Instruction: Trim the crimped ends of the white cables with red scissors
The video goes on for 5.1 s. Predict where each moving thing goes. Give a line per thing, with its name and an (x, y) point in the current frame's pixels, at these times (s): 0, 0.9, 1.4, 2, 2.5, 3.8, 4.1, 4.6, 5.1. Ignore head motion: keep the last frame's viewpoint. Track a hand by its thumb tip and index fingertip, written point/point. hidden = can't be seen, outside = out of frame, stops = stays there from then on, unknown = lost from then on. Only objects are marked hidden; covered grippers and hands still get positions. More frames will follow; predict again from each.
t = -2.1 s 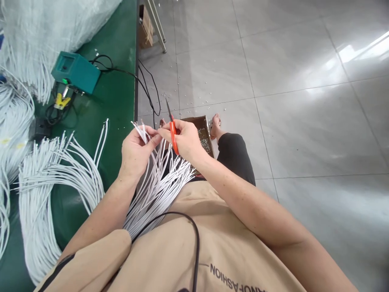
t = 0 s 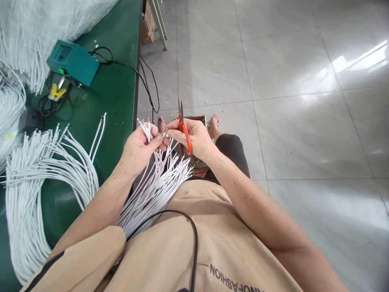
red scissors: (184, 129) (181, 130) (171, 133) (179, 134) (173, 139) (180, 131) (185, 128) (172, 125) (177, 127)
right hand: (169, 131)/(166, 130) (168, 127)/(168, 132) (162, 136)/(166, 140) (169, 135)/(174, 140) (172, 141)/(179, 146) (162, 135)/(170, 139) (168, 126)/(170, 132) (164, 125)/(162, 128) (159, 128)/(164, 132)

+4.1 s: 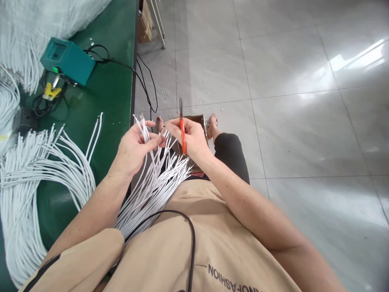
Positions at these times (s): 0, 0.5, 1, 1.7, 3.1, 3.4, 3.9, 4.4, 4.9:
red scissors: (182, 127) (170, 124) (174, 126) (171, 136) (175, 129) (179, 128) (174, 128) (171, 119) (172, 133)
right hand: (165, 126)/(167, 132) (161, 125)/(159, 127) (156, 127)/(161, 132) (173, 139)/(178, 142) (164, 133)/(160, 131) (163, 132)/(163, 130) (160, 128)/(162, 130) (156, 121)/(156, 120) (165, 132)/(171, 139)

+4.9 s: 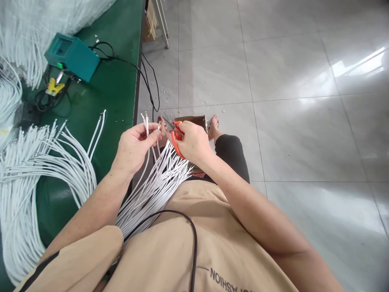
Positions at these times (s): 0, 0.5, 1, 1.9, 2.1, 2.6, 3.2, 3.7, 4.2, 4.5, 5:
red scissors: (176, 133) (173, 137) (176, 136) (184, 134) (184, 129) (175, 116) (179, 120) (172, 137) (175, 138) (176, 139) (188, 131)
left hand: (163, 131)/(160, 126) (164, 134)/(161, 133) (162, 132)/(164, 133) (168, 136)/(158, 128) (169, 136)/(160, 128) (164, 129)/(166, 126) (162, 127)/(162, 122) (164, 132)/(160, 131) (164, 134)/(162, 133) (163, 135)/(164, 134) (167, 136)/(170, 141)
right hand: (168, 132)/(174, 139) (174, 139)/(178, 143) (173, 136)/(175, 140) (168, 128)/(173, 137) (171, 124)/(171, 129) (161, 115)/(163, 119) (160, 119)/(164, 129) (171, 138)/(176, 143) (175, 141)/(179, 145) (177, 142)/(181, 146) (173, 134)/(169, 132)

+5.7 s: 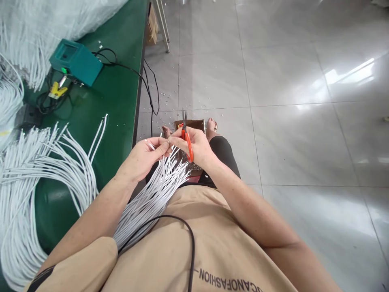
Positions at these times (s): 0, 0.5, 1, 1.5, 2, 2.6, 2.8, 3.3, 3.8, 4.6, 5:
red scissors: (186, 135) (181, 139) (174, 149) (179, 138) (178, 146) (179, 133) (176, 143) (172, 127) (175, 137) (172, 143) (180, 140)
left hand: (173, 142)/(171, 149) (172, 143)/(169, 142) (168, 144)/(161, 137) (167, 143)/(165, 141) (162, 140)/(156, 133) (163, 142)/(158, 133) (162, 142)/(158, 133) (163, 142)/(166, 138) (161, 143)/(155, 135) (159, 143)/(159, 140) (160, 143)/(162, 141)
right hand: (169, 139)/(174, 142) (172, 138)/(175, 142) (170, 147)/(172, 150) (167, 137)/(167, 140) (164, 145)/(171, 150) (166, 132)/(166, 139) (173, 144)/(178, 148) (158, 129)/(156, 130) (162, 137)/(168, 142) (172, 144)/(177, 147) (171, 141)/(174, 145)

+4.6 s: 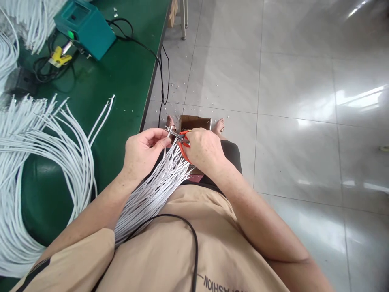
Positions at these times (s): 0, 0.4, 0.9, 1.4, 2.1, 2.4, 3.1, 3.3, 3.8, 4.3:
red scissors: (182, 140) (192, 139) (195, 133) (197, 134) (197, 145) (200, 147) (212, 173) (206, 177) (177, 185) (170, 187)
bundle of white cables: (153, 191) (153, 193) (151, 193) (156, 194) (171, 198) (171, 198) (171, 198) (171, 198) (166, 211) (136, 222)
bundle of white cables: (12, 161) (12, 161) (12, 161) (12, 161) (12, 161) (12, 161) (12, 161) (12, 161) (12, 161) (36, 193)
left hand: (171, 139)/(171, 135) (172, 139)/(174, 137) (177, 142)/(175, 140) (175, 140)/(169, 128) (184, 135)/(180, 127) (181, 127)/(177, 121) (160, 169)/(152, 153) (161, 178)/(150, 160) (172, 195)/(171, 188) (92, 167)/(55, 161)
right hand: (183, 141)/(187, 145) (183, 138)/(185, 143) (180, 136)/(180, 138) (181, 129)/(180, 130) (202, 143)/(201, 145) (208, 145)/(203, 146) (212, 173)/(214, 174) (209, 173)/(210, 175) (178, 180)/(174, 178) (163, 196)/(166, 186)

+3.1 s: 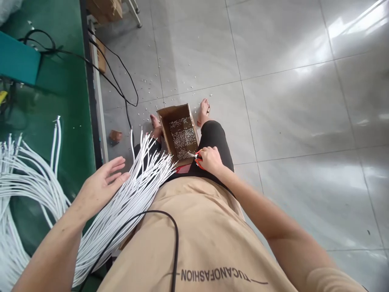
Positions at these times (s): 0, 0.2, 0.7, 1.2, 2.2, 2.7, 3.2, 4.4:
red scissors: (198, 158) (193, 163) (150, 182) (154, 184) (150, 187) (169, 178) (177, 137) (165, 140)
bundle of white cables: (126, 200) (126, 200) (123, 213) (113, 228) (122, 223) (130, 211) (137, 196) (137, 196)
bundle of white cables: (9, 191) (9, 191) (9, 191) (21, 227) (77, 208) (111, 196) (121, 192) (117, 189)
left hand: (130, 172)/(124, 159) (135, 180)/(126, 165) (151, 192)/(153, 186) (66, 190)/(35, 194) unknown
right hand: (197, 158)/(201, 158) (195, 159)/(197, 160) (149, 177)/(147, 176) (148, 195)/(151, 185) (147, 198)/(148, 188) (161, 180)/(164, 179) (160, 134)/(162, 139) (151, 143)/(153, 146)

